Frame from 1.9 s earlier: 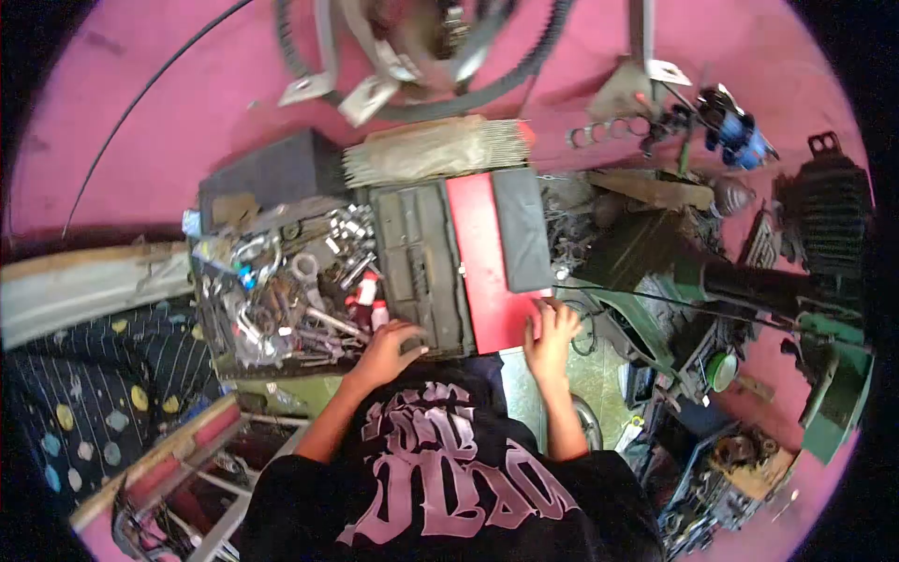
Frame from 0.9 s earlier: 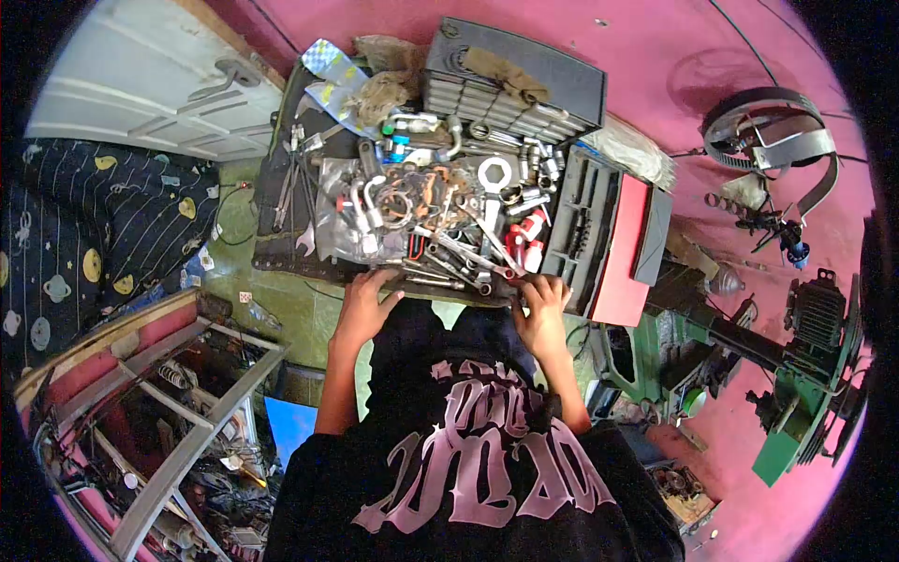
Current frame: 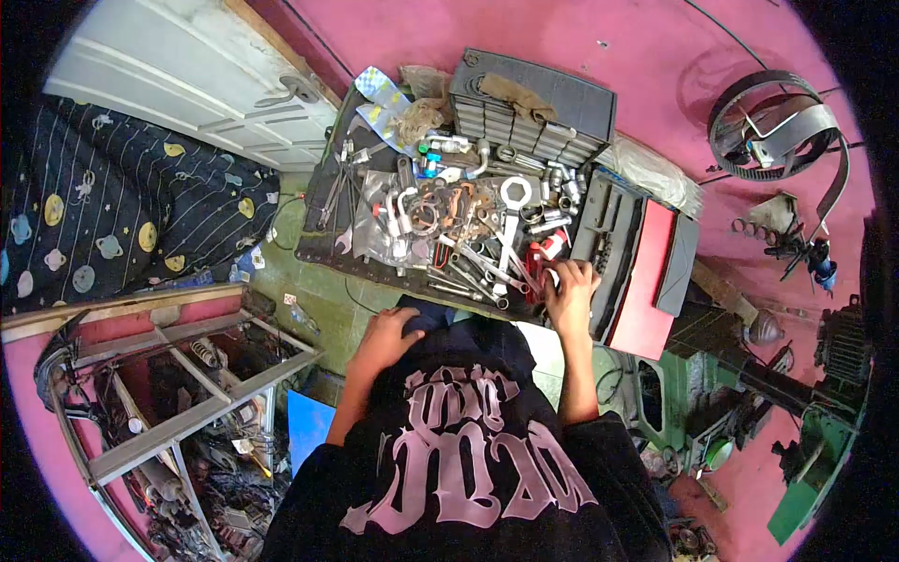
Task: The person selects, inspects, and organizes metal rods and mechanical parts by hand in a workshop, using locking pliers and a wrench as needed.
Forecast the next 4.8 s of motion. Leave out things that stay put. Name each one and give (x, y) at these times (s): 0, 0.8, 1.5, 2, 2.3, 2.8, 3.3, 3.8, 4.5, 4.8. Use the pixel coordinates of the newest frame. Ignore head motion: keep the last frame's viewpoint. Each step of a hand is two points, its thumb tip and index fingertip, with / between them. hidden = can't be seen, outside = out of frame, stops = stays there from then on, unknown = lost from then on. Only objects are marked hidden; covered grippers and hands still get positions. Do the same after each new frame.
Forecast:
translucent beige plastic bag: (419, 121) (419, 121) (430, 123) (426, 134) (431, 159) (469, 209) (464, 222) (438, 213) (431, 203) (403, 183)
left hand: (422, 336)/(417, 315) (378, 170)/(378, 152) (388, 152)/(389, 146) (388, 170)/(384, 126) (387, 144)/(396, 120) (390, 170)/(398, 158) (374, 195)/(369, 187) (363, 218)/(353, 217) (414, 245)/(415, 226) (352, 210)/(365, 199)
right hand: (548, 275)/(550, 268) (437, 218)/(437, 205) (411, 158)/(413, 135) (420, 191)/(419, 162) (425, 202)/(431, 180) (575, 248)/(602, 235) (598, 225)/(605, 223) (521, 195)/(526, 174) (475, 217)/(469, 206) (458, 197)/(450, 186)

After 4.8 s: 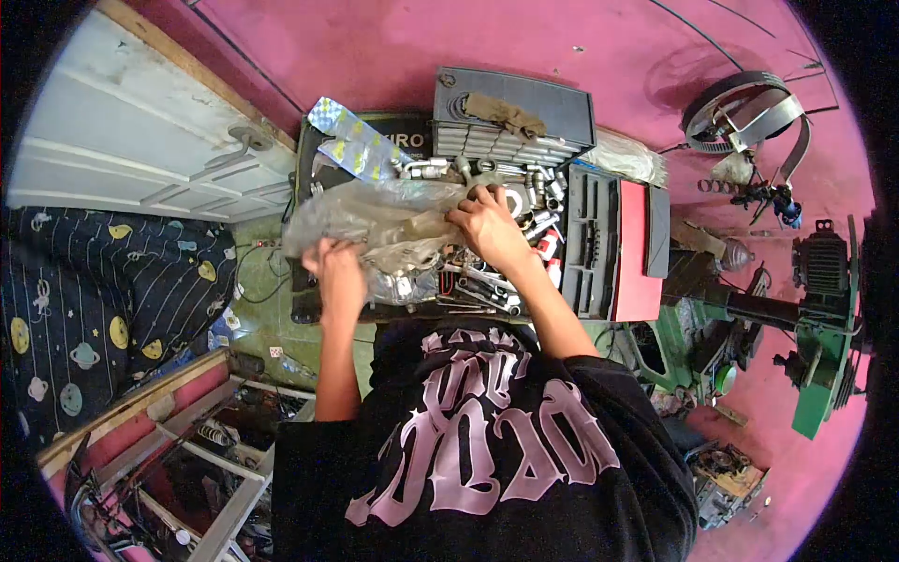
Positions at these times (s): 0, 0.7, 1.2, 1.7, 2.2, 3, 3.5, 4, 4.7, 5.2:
translucent beige plastic bag: (391, 219) (507, 207) (539, 209) (525, 246) stops
silver elbow pipe fitting: (399, 243) (399, 243) (399, 243) (399, 243) (399, 243) (400, 250) (453, 257) (531, 263) (524, 257) (524, 257)
left hand: (353, 264)/(364, 248) (475, 230)/(489, 223) (510, 239)/(524, 232) (487, 259)/(504, 239) (387, 269)/(383, 249) (389, 249)/(399, 231) (437, 264)/(447, 252) (519, 263)/(522, 255) (420, 288)/(420, 276) (369, 247)/(377, 223)
right hand: (464, 228)/(453, 217) (605, 260)/(603, 245) (618, 283)/(618, 267) (569, 301)/(576, 284) (477, 284)/(471, 266) (408, 272)/(410, 256) (467, 291)/(467, 264) (549, 278)/(547, 261) (510, 304)/(508, 285) (402, 283)/(399, 266)

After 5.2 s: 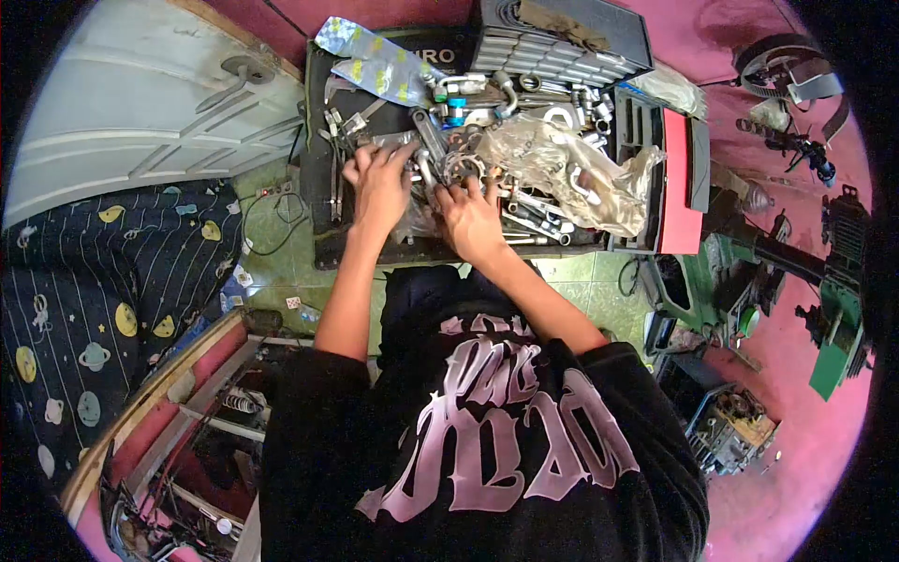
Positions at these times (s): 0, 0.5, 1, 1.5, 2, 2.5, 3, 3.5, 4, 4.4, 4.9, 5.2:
curved silver pipe fitting: (426, 171) (426, 171) (539, 190) (578, 195) (561, 193) stops
red and silver fitting: (415, 181) (415, 181) (415, 181) (415, 181) (415, 181) (415, 181) (414, 178) (512, 179) (587, 196) (586, 194) hidden hidden
left hand: (405, 174)/(414, 145) (410, 176)/(420, 150) (525, 198)/(536, 167) (575, 206)/(580, 184) (530, 187)/(535, 166) (409, 200)/(403, 173) (405, 195)/(405, 171) (494, 196)/(500, 169) (571, 204)/(582, 189) (568, 205)/(579, 187) (477, 141)/(472, 126) (457, 134)/(444, 118)
right hand: (447, 212)/(441, 193) (441, 204)/(441, 183) (569, 221)/(571, 193) (594, 218)/(599, 199) (582, 227)/(588, 202) (468, 213)/(454, 189) (434, 184)/(431, 170) (527, 194)/(526, 171) (593, 216)/(599, 199) (591, 211)/(596, 196) (546, 169)/(545, 149) (485, 114)/(475, 98)

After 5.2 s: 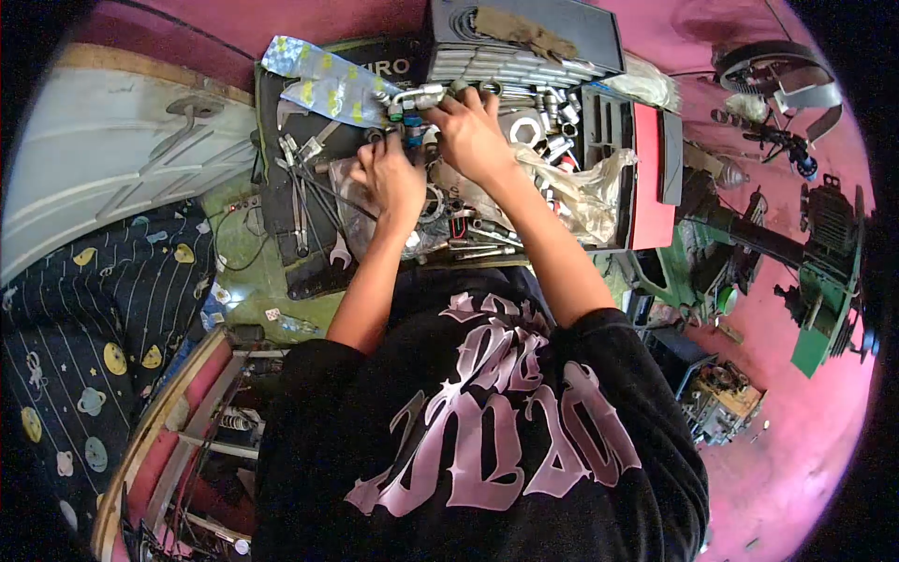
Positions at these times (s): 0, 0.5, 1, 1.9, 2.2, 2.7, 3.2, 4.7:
translucent beige plastic bag: (565, 190) (565, 190) (565, 190) (565, 190) (565, 190) (534, 183) (561, 181) (565, 179)
blue and teal fitting: (413, 133) (412, 130) (523, 173) (552, 185) (552, 173) stops
left hand: (416, 153)/(401, 139) (411, 150)/(401, 134) (516, 195)/(516, 166) (541, 211)/(547, 193) (547, 203)/(559, 187) (539, 144)/(542, 132) (562, 129)/(564, 116) (399, 111)/(374, 98)
right hand: (444, 134)/(432, 117) (423, 123)/(414, 111) (535, 187)/(542, 158) (563, 211)/(570, 193) (568, 207)/(574, 188) (586, 168)/(585, 160) (624, 159)/(625, 153) (426, 101)/(427, 93)

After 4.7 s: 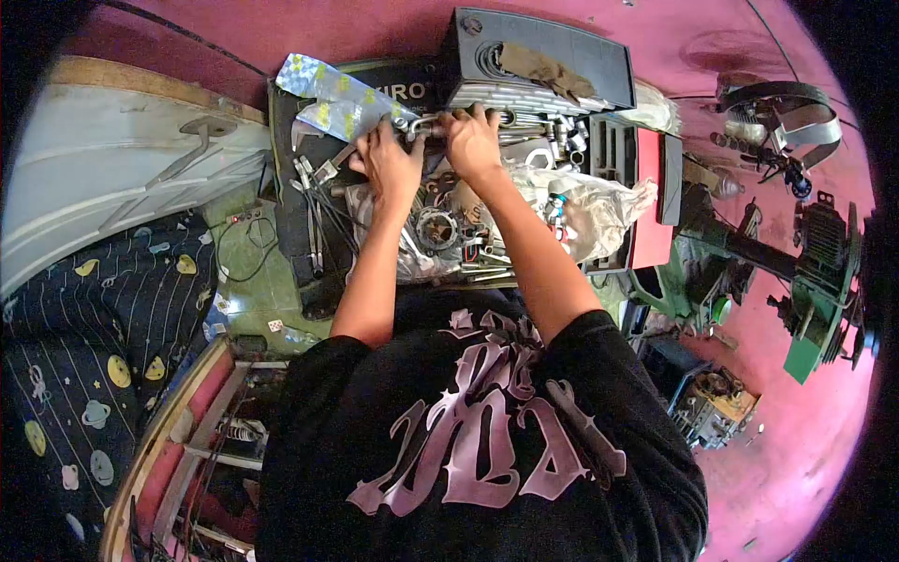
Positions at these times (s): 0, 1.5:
silver elbow fitting with green cap: (426, 126) (541, 237)
left hand: (416, 138)/(391, 124) (518, 229)/(517, 213)
right hand: (443, 129)/(443, 120) (566, 251)/(565, 231)

